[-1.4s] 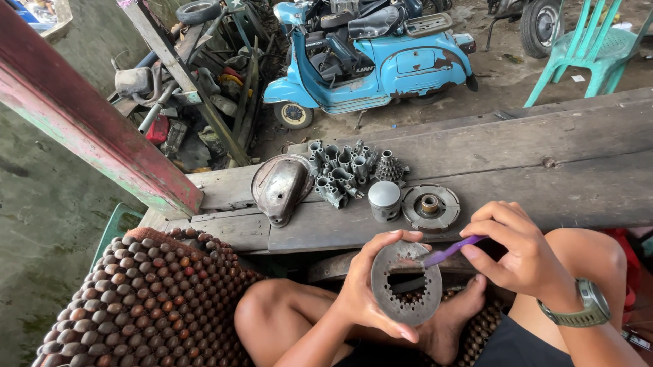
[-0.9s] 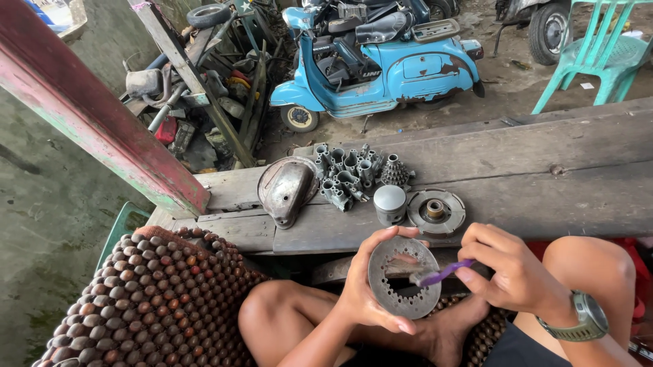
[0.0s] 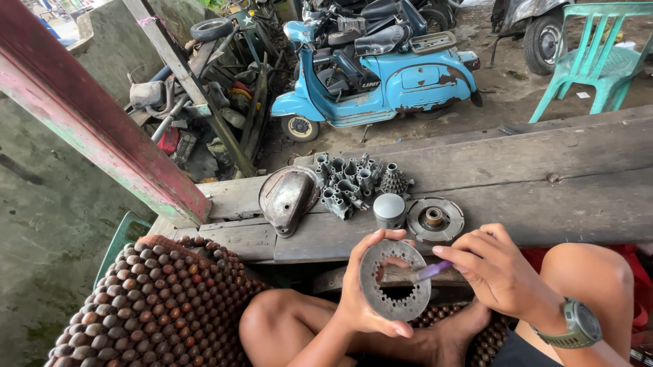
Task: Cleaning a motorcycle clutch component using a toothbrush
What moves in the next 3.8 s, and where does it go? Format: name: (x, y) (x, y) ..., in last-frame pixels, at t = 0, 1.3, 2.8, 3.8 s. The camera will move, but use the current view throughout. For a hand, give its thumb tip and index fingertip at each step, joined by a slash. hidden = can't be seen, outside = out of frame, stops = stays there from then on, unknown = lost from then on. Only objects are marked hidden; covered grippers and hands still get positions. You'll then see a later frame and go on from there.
round metal clutch plate with inner teeth: (395, 280) (409, 285) (428, 289) (428, 289)
purple toothbrush: (441, 267) (470, 242) (474, 244) (491, 246)
left hand: (410, 335)/(382, 231) (424, 342)/(395, 241) (438, 346)/(418, 250) (445, 344)/(415, 249)
right hand: (454, 267)/(438, 253) (462, 259)/(454, 241) (461, 271)/(455, 247) (476, 274)/(475, 249)

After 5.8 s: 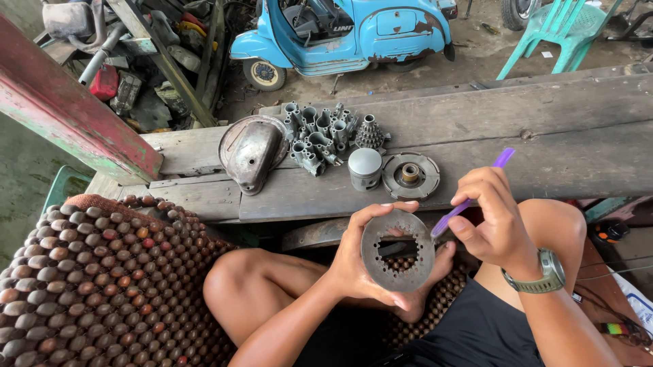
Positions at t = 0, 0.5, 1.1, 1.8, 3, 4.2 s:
purple toothbrush: (472, 195) (470, 198) (475, 198) (472, 199) (465, 208) (466, 208)
right hand: (447, 219)/(456, 202) (446, 224)/(451, 203) (449, 223)/(452, 209) (447, 227)/(449, 209) (441, 241)/(435, 197) (442, 243)/(429, 199)

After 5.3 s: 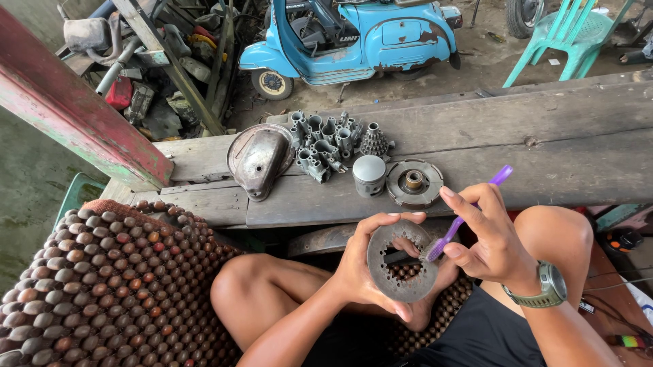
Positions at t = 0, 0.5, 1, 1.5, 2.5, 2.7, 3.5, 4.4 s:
left hand: (403, 317)/(394, 216) (403, 317)/(394, 216) (403, 316)/(394, 215) (407, 314)/(395, 215) (410, 309)/(390, 212) (407, 310)/(385, 214) (408, 308)/(384, 213) (395, 315)/(373, 212)
right hand: (443, 247)/(442, 193) (442, 248)/(432, 208) (442, 249)/(440, 199) (440, 249)/(437, 200) (441, 242)/(432, 217) (448, 231)/(440, 207) (443, 243)/(431, 212) (448, 241)/(434, 208)

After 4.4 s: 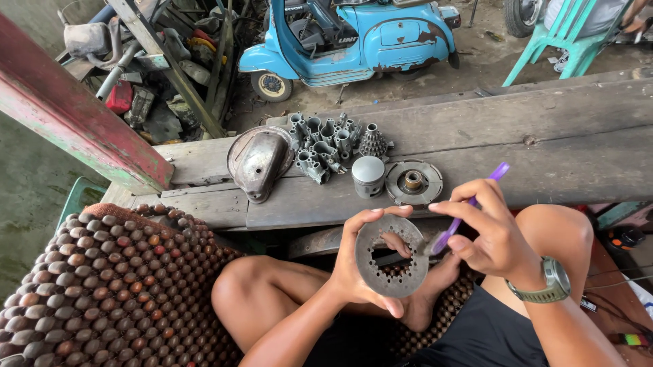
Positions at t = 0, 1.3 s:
left hand: (395, 316)/(372, 212) (365, 287)/(383, 197)
right hand: (448, 241)/(434, 208) (438, 241)/(443, 221)

